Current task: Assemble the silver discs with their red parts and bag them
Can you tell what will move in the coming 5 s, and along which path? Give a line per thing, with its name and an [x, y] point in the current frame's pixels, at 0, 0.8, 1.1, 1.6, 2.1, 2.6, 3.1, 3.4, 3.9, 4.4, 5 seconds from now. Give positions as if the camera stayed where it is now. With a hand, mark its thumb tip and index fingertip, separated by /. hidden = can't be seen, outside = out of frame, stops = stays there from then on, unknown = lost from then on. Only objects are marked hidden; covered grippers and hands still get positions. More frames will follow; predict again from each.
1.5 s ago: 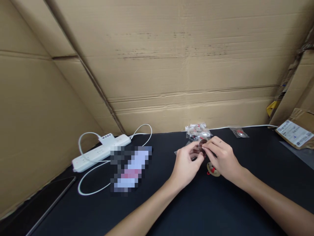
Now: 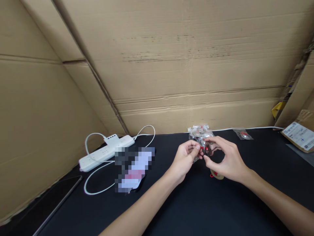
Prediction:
silver disc with red loop: [208, 149] [212, 144] [214, 141] [213, 142] [214, 139] [204, 148] [201, 146] [202, 145] stops
silver disc with red loop: [217, 174] [217, 174] [217, 174] [218, 173] [208, 157] [204, 153] [201, 150] [201, 148] [205, 146] stops
left hand: [205, 145]/[203, 150] [204, 146]/[203, 152] [218, 166]/[213, 171] [217, 173]/[216, 173] [213, 158]/[213, 155] [202, 150]/[207, 153] [200, 143]/[203, 147] [200, 140]/[204, 143] [200, 140]/[204, 142] [199, 139]/[205, 143] [197, 139]/[201, 145]
right hand: [208, 156]/[203, 142] [213, 141]/[210, 138] [215, 140]/[213, 136] [212, 142]/[211, 137] [215, 139]/[214, 133] [210, 153]/[198, 144] [209, 152]/[199, 144] [209, 151]/[199, 142] [205, 153]/[202, 138] [208, 151]/[203, 142] [208, 148]/[203, 145]

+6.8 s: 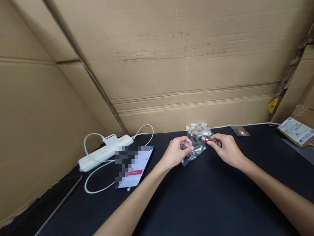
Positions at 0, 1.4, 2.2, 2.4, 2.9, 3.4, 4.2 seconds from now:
silver disc with red loop: [206, 140] [199, 152] [202, 152] [203, 154] [204, 157] [202, 157] [206, 158]
silver disc with red loop: [206, 140] [199, 153] [202, 153] [203, 155] [204, 158] [202, 158] [206, 159]
clear plastic bag: [193, 153] [200, 159] [203, 152] [204, 154] [205, 155] [203, 155] [206, 158]
left hand: [194, 148]/[193, 148] [208, 156]/[205, 151] [201, 144]/[198, 143] [200, 143]/[199, 143] [200, 144]/[199, 141] [196, 142]/[197, 145] [199, 143]/[199, 150]
right hand: [208, 142]/[207, 144] [204, 153]/[205, 155] [205, 142]/[208, 145] [206, 142]/[207, 141] [208, 140]/[207, 138] [211, 141]/[207, 142] [207, 139]/[207, 146]

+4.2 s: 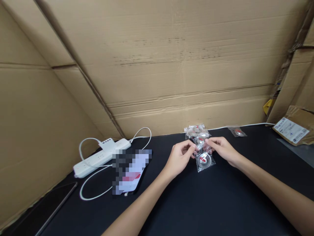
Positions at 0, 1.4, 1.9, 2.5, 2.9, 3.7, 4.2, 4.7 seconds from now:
silver disc with red loop: [204, 160] [203, 164] [202, 163] [196, 150] [199, 149] [237, 130] [234, 131] [233, 131]
silver disc with red loop: [204, 161] [204, 165] [202, 164] [197, 151] [199, 150] [237, 130] [233, 132] hidden
clear plastic bag: [205, 159] [204, 163] [202, 161] [196, 150] [200, 148] [236, 128] [233, 129] [232, 128]
left hand: [197, 145]/[198, 152] [201, 152]/[201, 159] [199, 152]/[199, 159] [195, 145]/[196, 148] [195, 141]/[196, 144] [195, 144]/[194, 146] [195, 147]/[196, 148] [196, 148]/[196, 149]
right hand: [205, 140]/[205, 148] [202, 152]/[203, 152] [205, 151]/[203, 149] [206, 151]/[202, 141] [203, 151]/[204, 149] [238, 128]/[241, 128] [238, 131]/[240, 130] [232, 131]/[236, 132]

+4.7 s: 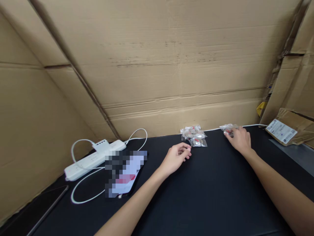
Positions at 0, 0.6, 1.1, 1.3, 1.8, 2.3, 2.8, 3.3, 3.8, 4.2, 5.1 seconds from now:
clear plastic bag: [198, 142] [197, 142] [198, 150] [198, 152] [199, 156] [201, 151] [197, 149] [195, 152] [194, 150] [193, 148] [193, 148]
silver disc: hidden hidden [198, 151] [198, 153] [200, 160] [203, 155] [195, 151] [195, 152] [194, 151] [195, 150] [212, 148]
left hand: [191, 150]/[192, 150] [192, 150]/[192, 148] [190, 152]/[190, 152] [193, 153]/[191, 153] [192, 153]/[192, 153] [197, 153]/[195, 149] [198, 154]/[199, 151] [195, 153]/[192, 160] [192, 144]/[188, 158] [191, 144]/[191, 149] [190, 142]/[190, 140]
right hand: [226, 132]/[231, 133] [197, 148]/[197, 143] [197, 154]/[195, 145] [196, 158]/[195, 145] [196, 155]/[200, 149] [203, 142]/[201, 144] [205, 138]/[201, 140] [198, 148]/[199, 147] [198, 145]/[196, 149] [198, 142]/[197, 148] [205, 138]/[212, 144]

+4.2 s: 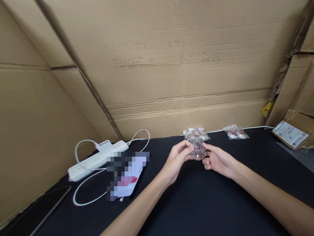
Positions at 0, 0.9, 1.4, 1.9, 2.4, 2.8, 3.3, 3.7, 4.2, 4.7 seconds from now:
clear plastic bag: [197, 150] [197, 150] [199, 161] [204, 150] [179, 142] [175, 144] [176, 145] [172, 146] stops
silver disc: [198, 152] [216, 150] [214, 153] [216, 151] hidden hidden hidden [203, 156] [198, 154] [194, 157]
silver disc: hidden [217, 151] [214, 153] [216, 151] hidden hidden hidden [205, 154] [209, 146] [211, 153]
small red strap: hidden hidden hidden hidden hidden hidden hidden hidden [197, 154] [204, 147]
left hand: [195, 146]/[194, 151] [194, 144]/[193, 141] [199, 148]/[199, 150] [191, 141]/[194, 148] [177, 142]/[174, 143] [172, 150]/[167, 158] [175, 143]/[169, 150] [209, 164]/[207, 157] [197, 155]/[195, 152] [194, 153]/[195, 155]
right hand: [202, 143]/[201, 150] [209, 139]/[216, 146] [203, 152]/[205, 156] [208, 139]/[213, 145] [209, 136]/[214, 147] [207, 140]/[214, 148] [207, 140]/[213, 149] [204, 141]/[203, 154] [204, 144]/[203, 145] [204, 154]/[202, 151]

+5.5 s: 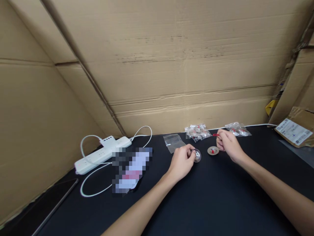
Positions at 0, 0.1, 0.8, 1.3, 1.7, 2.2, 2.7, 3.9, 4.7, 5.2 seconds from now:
silver disc: [213, 151] [213, 151] [213, 151] [212, 151] [211, 154] [210, 156] [210, 156] [210, 156] [211, 148] [210, 144]
small red strap: [216, 135] [221, 131] hidden hidden hidden hidden [217, 151] hidden hidden hidden
small red strap: [213, 151] [213, 151] hidden hidden [211, 154] [218, 139] [215, 143] [215, 147] hidden hidden
left hand: [195, 151]/[197, 154] [194, 152]/[195, 155] [206, 161]/[206, 150] [212, 167]/[212, 150] [213, 170]/[213, 158] [213, 171]/[212, 154] [206, 165]/[202, 147] [202, 161]/[200, 149] [197, 150]/[196, 153] [200, 146]/[196, 152]
right hand: [217, 133]/[222, 139] [221, 128]/[225, 135] [213, 151]/[212, 152] [210, 147]/[212, 151] [206, 144]/[211, 156] [214, 136]/[219, 141] [215, 142]/[214, 145] [216, 146]/[215, 144] [206, 147]/[209, 151] [207, 140]/[210, 149]

